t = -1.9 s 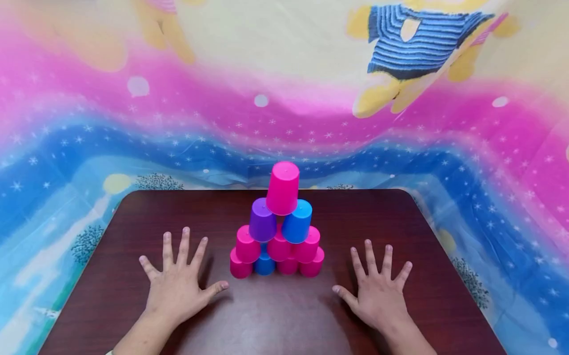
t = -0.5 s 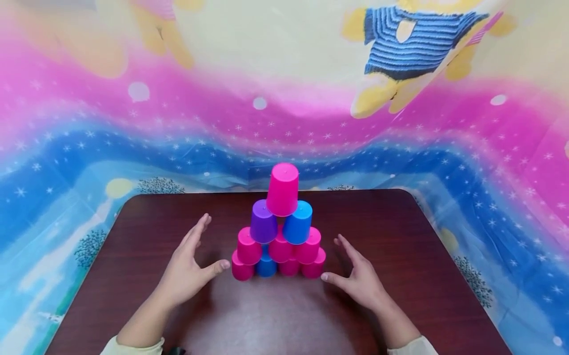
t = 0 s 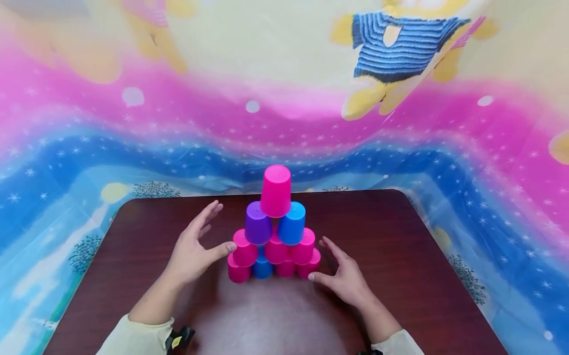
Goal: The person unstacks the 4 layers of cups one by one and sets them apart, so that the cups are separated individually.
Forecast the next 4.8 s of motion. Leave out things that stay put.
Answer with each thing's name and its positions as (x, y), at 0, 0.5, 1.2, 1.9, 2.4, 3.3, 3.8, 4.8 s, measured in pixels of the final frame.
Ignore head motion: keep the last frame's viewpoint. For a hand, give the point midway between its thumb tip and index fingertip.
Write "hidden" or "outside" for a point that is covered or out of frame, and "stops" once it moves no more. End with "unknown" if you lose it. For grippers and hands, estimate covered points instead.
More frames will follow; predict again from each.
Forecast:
pink plastic cup: (276, 191) (276, 191) (276, 191) (276, 192) (266, 186) (231, 180) (214, 177) (174, 186)
left hand: (228, 222) (249, 207) (272, 196) (275, 196) (264, 192) (229, 186) (211, 182) (172, 190)

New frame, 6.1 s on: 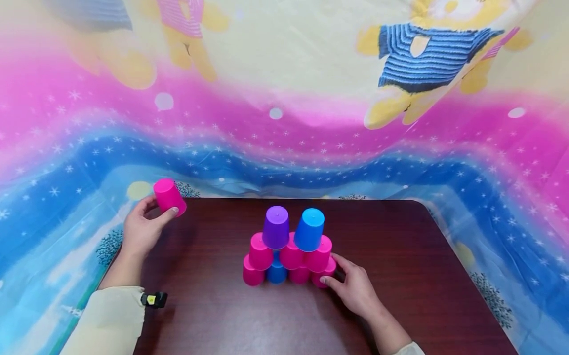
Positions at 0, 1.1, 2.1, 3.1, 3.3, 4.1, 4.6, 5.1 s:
pink plastic cup: (170, 197) (154, 210) (153, 221) (152, 225) (153, 225) (153, 231) stops
left hand: (169, 201) (154, 215) (151, 226) (152, 229) (152, 228) (150, 220) (154, 208) (162, 200)

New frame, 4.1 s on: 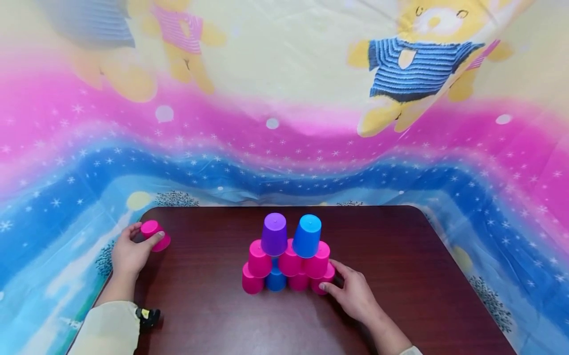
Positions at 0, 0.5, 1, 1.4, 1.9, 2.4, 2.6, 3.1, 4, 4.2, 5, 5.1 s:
left hand: (151, 228) (155, 216) (164, 208) (181, 206) (197, 209) (215, 215) (221, 218) (234, 223) (255, 229) (260, 231) (272, 234) (273, 234)

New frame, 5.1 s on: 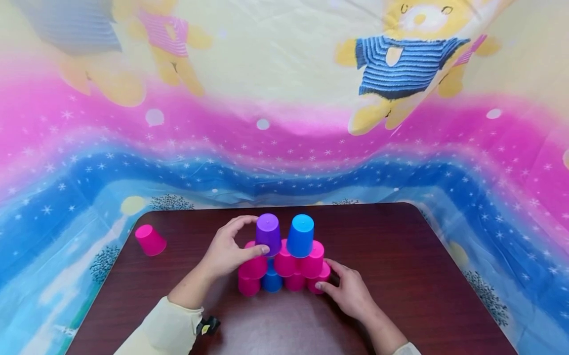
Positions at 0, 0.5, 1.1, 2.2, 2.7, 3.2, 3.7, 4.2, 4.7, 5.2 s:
purple plastic cup: (269, 235) (268, 235) (267, 235) (252, 233) (244, 231) (235, 230) (225, 230) (212, 230) (201, 234) (187, 239)
left hand: (266, 234) (268, 237) (267, 237) (249, 234) (241, 233) (232, 232) (221, 232) (209, 232) (196, 237) (183, 241)

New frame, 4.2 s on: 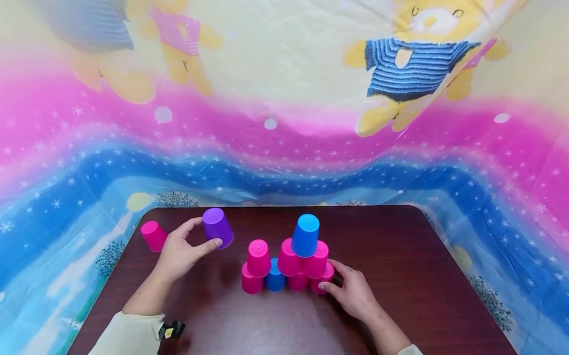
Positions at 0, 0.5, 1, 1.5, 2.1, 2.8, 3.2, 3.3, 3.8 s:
purple plastic cup: (218, 228) (206, 232) (193, 236) (181, 241) (162, 249) (142, 252) (134, 252) (133, 252) (130, 255)
left hand: (215, 230) (202, 235) (189, 238) (177, 244) (160, 252) (140, 256) (129, 255) stops

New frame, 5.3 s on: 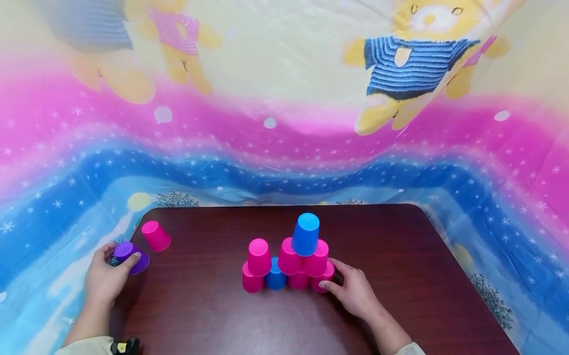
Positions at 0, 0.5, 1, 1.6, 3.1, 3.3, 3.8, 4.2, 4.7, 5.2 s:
left hand: (123, 248) (128, 236) (157, 228) (189, 228) (243, 222) (250, 222) (275, 223) (289, 223) (308, 228) (309, 229)

